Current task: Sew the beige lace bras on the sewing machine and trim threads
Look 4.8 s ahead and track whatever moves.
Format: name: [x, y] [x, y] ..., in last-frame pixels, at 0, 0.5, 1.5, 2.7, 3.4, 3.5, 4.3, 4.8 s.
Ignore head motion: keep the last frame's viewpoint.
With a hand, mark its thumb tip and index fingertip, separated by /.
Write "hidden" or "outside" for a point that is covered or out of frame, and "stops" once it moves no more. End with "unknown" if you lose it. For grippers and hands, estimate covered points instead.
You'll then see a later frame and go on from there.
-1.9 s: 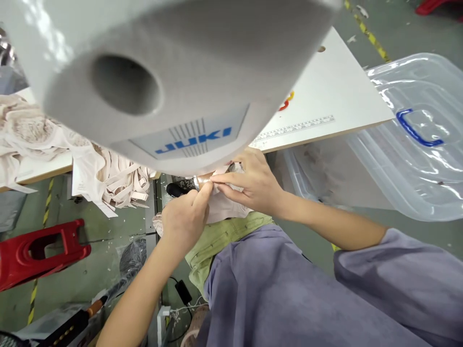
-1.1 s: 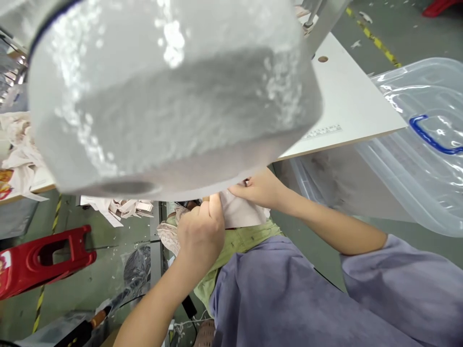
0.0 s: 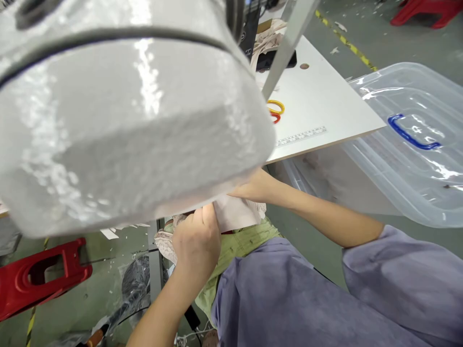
beige lace bra: [233, 213] [228, 216] [209, 248] [225, 231] [225, 233] [226, 234] [221, 232] [219, 232]
red and yellow scissors: [273, 111] [273, 111] [273, 111] [273, 111] [276, 189] [267, 232] [244, 245] [232, 245]
left hand: [202, 215]/[206, 201] [198, 216]/[200, 201] [183, 241]/[184, 240] [209, 220]/[212, 231] [211, 224]/[216, 226] [212, 223]/[216, 227] [204, 222]/[208, 231] [205, 221]/[209, 227]
right hand: [219, 186]/[204, 178] [218, 190]/[209, 185] [190, 229]/[196, 230] [227, 214]/[220, 215] [277, 187]/[271, 173] [276, 231]/[262, 214] [255, 246]/[245, 227] [240, 242]/[230, 225]

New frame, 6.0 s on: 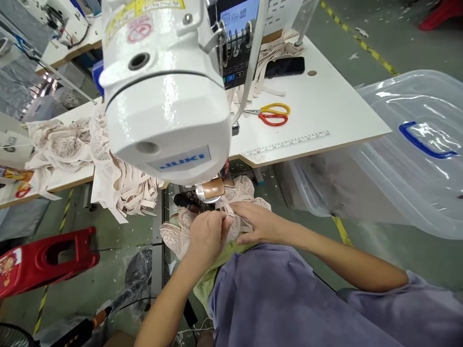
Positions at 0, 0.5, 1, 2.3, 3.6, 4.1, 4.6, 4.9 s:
beige lace bra: [231, 214] [232, 207] [225, 198] [214, 201] [219, 215] [232, 227] [234, 211] [236, 207]
left hand: [227, 218]/[224, 225] [215, 202]/[212, 196] [205, 195]/[205, 187] [195, 201]/[199, 195] [210, 216]/[210, 208] [218, 227]/[221, 230] [245, 279]/[253, 281] [207, 208]/[201, 210]
right hand: [236, 247]/[224, 217] [221, 175]/[223, 174] [211, 165]/[213, 164] [203, 175]/[205, 171] [227, 201]/[225, 198] [239, 249]/[241, 247] [267, 210]/[253, 209] [284, 227]/[281, 226]

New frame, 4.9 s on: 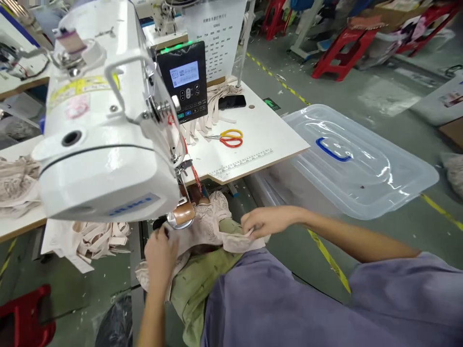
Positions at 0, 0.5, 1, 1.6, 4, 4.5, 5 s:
beige lace bra: [210, 229] [243, 259] [226, 255] [218, 267] [191, 243] [194, 240] [195, 239]
left hand: [183, 236]/[177, 239] [235, 246]/[231, 259] [215, 239]/[214, 254] [201, 247]/[206, 248] [179, 223]/[186, 218] stops
right hand: [252, 241]/[251, 240] [199, 136]/[200, 137] unknown

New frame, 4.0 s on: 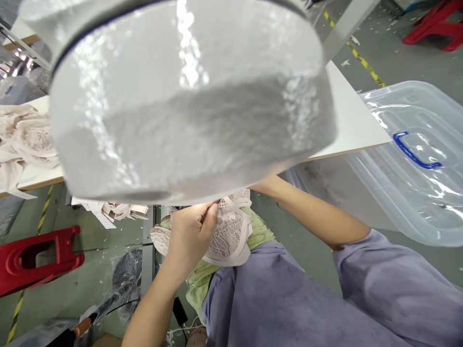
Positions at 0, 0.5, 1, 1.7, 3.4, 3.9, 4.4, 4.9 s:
beige lace bra: [226, 231] [230, 229] [231, 228] [234, 216] [243, 205] [245, 211] [245, 220] [228, 215]
left hand: [214, 206]/[220, 201] [214, 204]/[220, 198] [213, 207]/[218, 199] [212, 209]/[217, 204] [228, 213]/[222, 192] unknown

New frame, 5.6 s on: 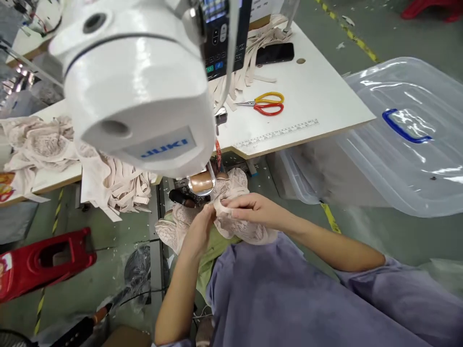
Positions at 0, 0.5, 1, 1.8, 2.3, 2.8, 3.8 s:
beige lace bra: [235, 218] [207, 232] [209, 210] [218, 211] [200, 214] [208, 209] [203, 210]
beige bra strap: hidden [105, 235] [143, 218] [197, 205] [190, 200] [218, 217] [216, 208]
left hand: [212, 205]/[228, 213] [52, 231]/[55, 237] [138, 217]/[146, 222] [220, 218]/[219, 217] [208, 209]/[215, 207] [218, 220]/[213, 233] [214, 211]/[215, 203]
right hand: [230, 213]/[223, 218] [239, 224]/[244, 228] [233, 199]/[237, 194] [225, 191]/[227, 195] [217, 209]/[219, 211] [224, 218]/[225, 215] [216, 209]/[216, 209]

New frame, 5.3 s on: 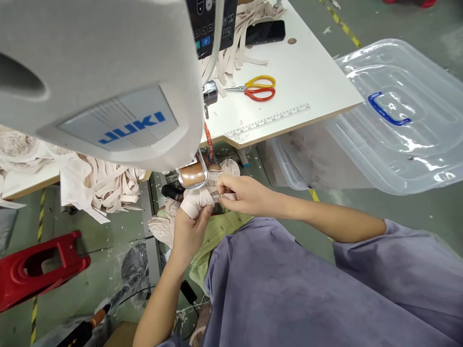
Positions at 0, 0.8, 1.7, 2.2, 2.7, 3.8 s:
beige lace bra: [199, 200] [204, 195] [177, 215] [173, 189] [174, 189] [177, 187]
beige bra strap: [221, 196] [222, 191] [205, 178] [199, 169] stops
left hand: [211, 205]/[214, 207] [214, 197]/[213, 202] [130, 265]/[126, 201] [196, 203]/[195, 180] [194, 206]/[194, 180] [203, 195]/[198, 172]
right hand: [223, 200]/[224, 196] [217, 197]/[217, 200] [199, 194]/[194, 193] [201, 173]/[204, 176] unknown

